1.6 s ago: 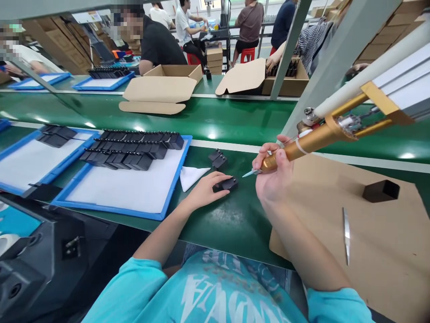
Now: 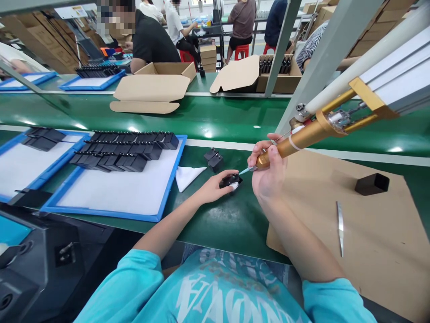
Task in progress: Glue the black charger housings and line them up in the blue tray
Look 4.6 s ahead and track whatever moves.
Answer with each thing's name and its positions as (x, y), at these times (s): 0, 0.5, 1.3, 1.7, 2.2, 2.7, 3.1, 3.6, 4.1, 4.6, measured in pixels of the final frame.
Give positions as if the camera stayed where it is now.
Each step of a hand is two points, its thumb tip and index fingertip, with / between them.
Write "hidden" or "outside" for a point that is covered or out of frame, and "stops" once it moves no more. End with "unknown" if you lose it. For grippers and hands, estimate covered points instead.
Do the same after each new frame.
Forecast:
gold glue dispenser: (308, 135) (306, 136) (305, 136) (304, 138) (304, 138) (301, 140) (298, 146) (300, 142) (305, 132) (305, 133)
black charger housing: (230, 181) (228, 184) (224, 179) (224, 179) (225, 180) (226, 181) (231, 184) (227, 180) (232, 191) (233, 194)
left hand: (233, 188)/(238, 172) (235, 193)/(239, 174) (228, 187)/(226, 174) (228, 184)/(226, 171) (230, 185)/(226, 173) (232, 187)/(229, 175) (237, 190)/(233, 176) (233, 187)/(226, 176) (228, 195)/(220, 185) (235, 205)/(240, 193)
right hand: (272, 146)/(269, 139) (272, 144)/(270, 139) (272, 147)/(271, 138) (275, 153)/(268, 141) (276, 153)/(268, 147) (276, 157)/(265, 140) (270, 166)/(259, 154) (273, 161)/(262, 144) (282, 148)/(274, 136) (282, 148)/(272, 136)

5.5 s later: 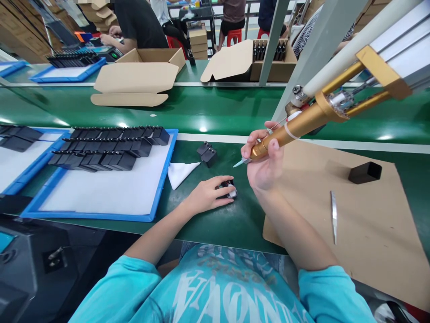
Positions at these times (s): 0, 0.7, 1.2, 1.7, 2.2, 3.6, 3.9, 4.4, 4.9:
gold glue dispenser: (303, 123) (303, 123) (304, 122) (305, 121) (305, 120) (309, 120) (320, 118) (320, 128) (320, 128)
black charger housing: (228, 189) (227, 188) (225, 180) (228, 179) hidden (152, 185) (158, 184) (181, 185) hidden
pair of black chargers: (207, 153) (207, 153) (207, 153) (207, 153) (207, 153) (189, 173) (192, 173) (208, 178) hidden
left hand: (231, 199)/(235, 191) (229, 198)/(232, 189) (224, 178)/(224, 161) (233, 177)/(235, 174) (237, 180)/(235, 171) (137, 169)/(185, 146) (146, 169)/(189, 149) (176, 173)/(206, 159) (179, 174)/(200, 158)
right hand: (275, 138)/(267, 127) (274, 138)/(267, 127) (275, 136)/(270, 126) (274, 135)/(270, 126) (274, 135)/(270, 126) (280, 134)/(283, 128) (283, 126)/(299, 124) (211, 191)/(225, 159) (171, 176)/(159, 155)

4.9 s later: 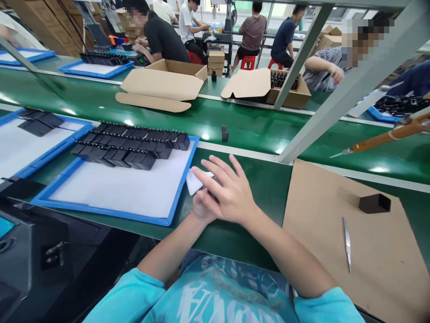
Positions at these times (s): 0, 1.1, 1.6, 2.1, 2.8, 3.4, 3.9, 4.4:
black charger housing: hidden (200, 199) (152, 186) (84, 164) (69, 164) stops
pair of black chargers: hidden (211, 195) (149, 187) (79, 160) (89, 168) stops
black charger housing: (225, 134) (225, 134) (195, 127) (204, 128) (194, 179) (164, 177) (164, 179) (166, 179)
white wiping cloth: (193, 182) (193, 182) (193, 182) (193, 182) (211, 162) (225, 148) (185, 258) (179, 278)
left hand: (211, 181)/(226, 168) (193, 184)/(209, 174) (168, 195)/(153, 170) (106, 170)/(78, 155) (201, 189)/(199, 165) (146, 168)/(164, 170) stops
right hand: (212, 183)/(205, 162) (201, 186)/(193, 176) (194, 135)/(197, 121) (198, 133)/(204, 120) (198, 193)/(190, 164) (228, 152)/(219, 148) (191, 256)/(181, 252) (192, 266)/(188, 258)

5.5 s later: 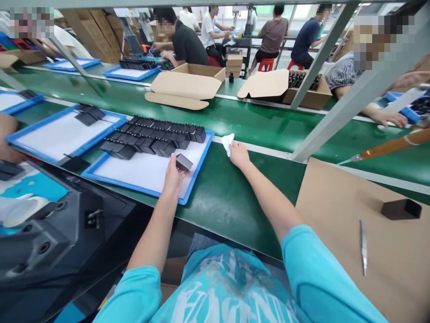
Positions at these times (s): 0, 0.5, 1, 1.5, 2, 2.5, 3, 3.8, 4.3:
black charger housing: (183, 163) (179, 163) (219, 165) (226, 165) (222, 160) (228, 171) (241, 177) stops
white wiping cloth: (228, 143) (222, 174) (206, 236) (208, 242) (223, 221) (235, 204) (226, 206) (229, 207) (254, 224)
left hand: (172, 153)/(182, 158) (165, 153)/(188, 159) (210, 154)/(230, 160) (218, 155)/(235, 160) (212, 149)/(230, 156) (223, 159)/(238, 167) (242, 189)/(243, 169) (233, 198)/(230, 199) (261, 216)/(257, 220)
right hand: (227, 155)/(228, 149) (235, 188)/(227, 185) (223, 226)/(220, 227) (242, 215)/(233, 216) (223, 252)/(212, 256) (247, 228)/(236, 225) (381, 175)/outside (371, 173)/(416, 158) (266, 231)/(270, 210)

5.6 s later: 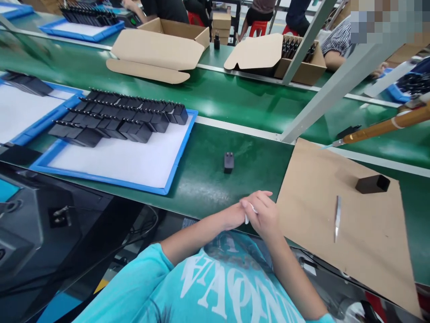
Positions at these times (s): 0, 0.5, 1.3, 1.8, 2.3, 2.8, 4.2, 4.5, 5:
gold glue dispenser: (398, 121) (398, 121) (398, 121) (398, 121) (398, 121) (398, 121) (398, 121) (398, 121) (387, 119)
black charger housing: (347, 134) (347, 134) (347, 134) (347, 134) (347, 134) (347, 134) (232, 159) (231, 160) (232, 167)
white wiping cloth: (249, 214) (275, 190) (278, 193) (262, 194) (247, 202) (197, 184) (197, 147) stops
left hand: (262, 201)/(267, 196) (230, 182)/(267, 195) (210, 181)/(260, 202) (205, 181)/(250, 187) (245, 209)/(254, 204) (203, 173)/(195, 184) (233, 173)/(231, 152) (226, 168)/(231, 155) (229, 169)/(233, 160)
right hand: (244, 205)/(240, 205) (282, 185)/(269, 185) (285, 182)/(267, 186) (251, 191)/(244, 181) (250, 190)/(241, 174) (243, 182)/(241, 162) (258, 160)/(259, 146) (428, 142)/outside (351, 133)/(372, 122)

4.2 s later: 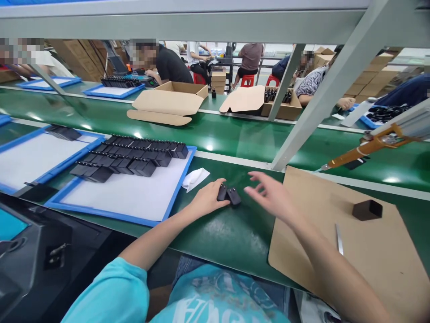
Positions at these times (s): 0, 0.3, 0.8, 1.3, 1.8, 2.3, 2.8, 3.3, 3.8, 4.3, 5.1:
gold glue dispenser: (364, 150) (364, 150) (349, 152) (306, 159) (298, 159) (293, 161) (294, 164) (294, 165) (291, 167) (290, 169) (297, 166)
black charger housing: (222, 191) (220, 194) (221, 201) (219, 194) (225, 190) (222, 187) (222, 190) (220, 193) (226, 196) (226, 196) (219, 206)
left hand: (229, 203)/(226, 182) (221, 198)/(226, 185) (224, 199)/(228, 190) (224, 198)/(227, 182) (217, 193)/(220, 188) (219, 204)/(219, 188) (220, 205)/(220, 190) (221, 206)/(220, 191) (232, 206)/(229, 191) (232, 206)/(228, 192) (217, 198)/(223, 195)
right hand: (248, 190)/(248, 177) (391, 169)/outside (328, 162)/(343, 152) (284, 158)/(288, 151) (272, 161)/(273, 152) (284, 176)/(268, 162) (288, 178)/(269, 163) (288, 180)/(270, 162) (279, 182)/(267, 164) (279, 182)/(268, 164) (289, 180)/(270, 158)

